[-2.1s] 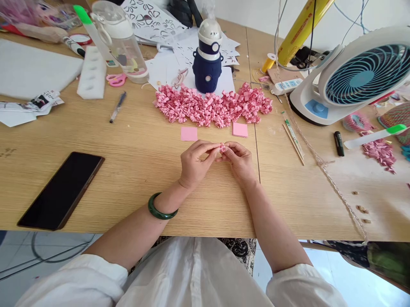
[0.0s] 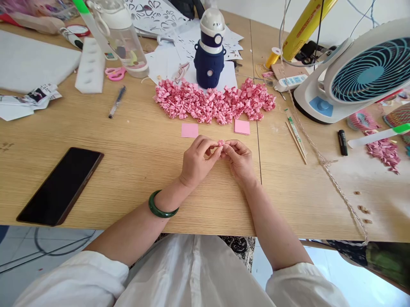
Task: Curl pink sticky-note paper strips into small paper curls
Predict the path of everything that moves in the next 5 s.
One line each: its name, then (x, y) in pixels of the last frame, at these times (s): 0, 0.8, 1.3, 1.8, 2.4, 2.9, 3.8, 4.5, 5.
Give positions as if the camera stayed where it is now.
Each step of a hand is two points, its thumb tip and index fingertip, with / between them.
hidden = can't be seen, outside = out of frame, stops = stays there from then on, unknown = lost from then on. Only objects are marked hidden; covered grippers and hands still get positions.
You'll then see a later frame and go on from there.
small pink paper curl: (221, 145) (230, 145) (225, 148) (196, 131) (196, 101) hidden hidden hidden hidden
left hand: (222, 146)/(218, 147) (222, 148)/(228, 144) (226, 152)/(229, 136) (199, 126)/(199, 120) (201, 101)/(199, 99) (202, 106)/(201, 105) (199, 104)/(201, 110) (190, 131)/(192, 123) (196, 128)/(195, 127)
right hand: (223, 145)/(224, 145) (231, 144)/(226, 145) (228, 146)/(223, 147) (223, 144)/(219, 147) (219, 147)/(214, 149) (218, 147)/(213, 149) (217, 147)/(214, 149) (218, 147)/(215, 148) (218, 145)/(216, 147)

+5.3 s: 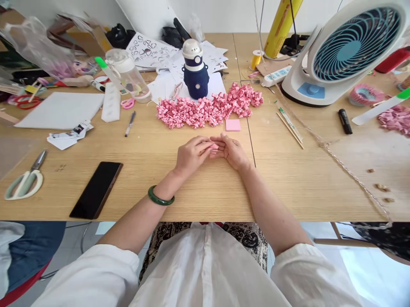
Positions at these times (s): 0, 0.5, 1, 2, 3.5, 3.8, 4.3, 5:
left hand: (212, 146)/(215, 144) (209, 141)/(213, 135) (209, 143)/(210, 142) (209, 142)/(210, 145) stops
right hand: (220, 132)/(211, 139) (217, 140)/(216, 137) (219, 136)/(220, 134) (211, 142)/(216, 146) (210, 145)/(213, 146) (213, 145)/(214, 146) (211, 145)/(214, 147) (209, 146)/(211, 146)

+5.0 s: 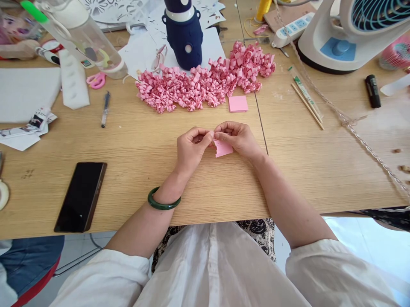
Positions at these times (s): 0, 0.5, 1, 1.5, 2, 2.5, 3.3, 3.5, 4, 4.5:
left hand: (214, 132)/(213, 136) (213, 133)/(214, 136) (216, 132)/(215, 134) (217, 139)/(214, 139) (213, 138)/(213, 140) (216, 137)/(214, 138) (211, 136)/(210, 137) (210, 136)/(210, 137) (210, 134)/(213, 134) (209, 131)/(213, 128)

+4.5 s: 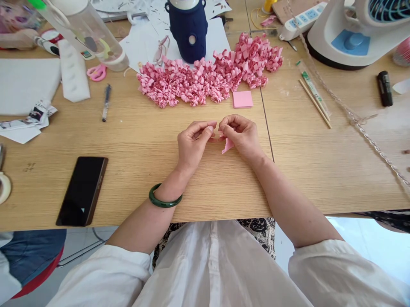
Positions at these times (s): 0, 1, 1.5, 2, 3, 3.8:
pink sticky-note sheet cut into strips: (227, 144) (225, 142) (225, 144) (226, 144) (220, 144) (231, 130)
left hand: (213, 127)/(217, 124) (215, 128)/(216, 131) (214, 127)/(216, 133) (215, 130)/(217, 132) (211, 131)/(215, 133) (217, 130)/(222, 125)

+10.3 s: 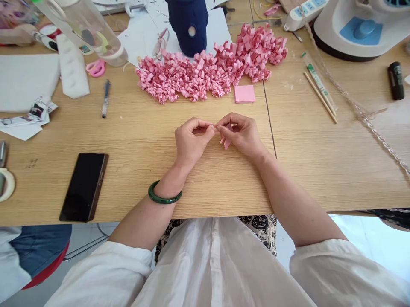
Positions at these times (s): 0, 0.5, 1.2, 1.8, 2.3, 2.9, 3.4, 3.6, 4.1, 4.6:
pink sticky-note sheet cut into strips: (226, 141) (227, 130) (232, 123) (221, 135) (225, 139) (223, 139) (223, 136) (223, 138) (222, 139) (220, 140)
left hand: (212, 126)/(212, 129) (213, 125)/(217, 125) (218, 127)/(224, 121) (220, 124)/(218, 126) (221, 123)/(216, 126) (217, 123)/(215, 125) (213, 118)/(218, 122) (218, 122)/(219, 123) (215, 122)/(216, 126) (216, 124)/(213, 128)
right hand: (212, 126)/(218, 130) (215, 121)/(217, 126) (222, 121)/(223, 123) (220, 123)/(222, 127) (215, 128)/(219, 128) (216, 126)/(219, 127) (216, 122)/(220, 125) (216, 124)/(219, 128) (217, 126)/(218, 129) (217, 128)/(217, 130)

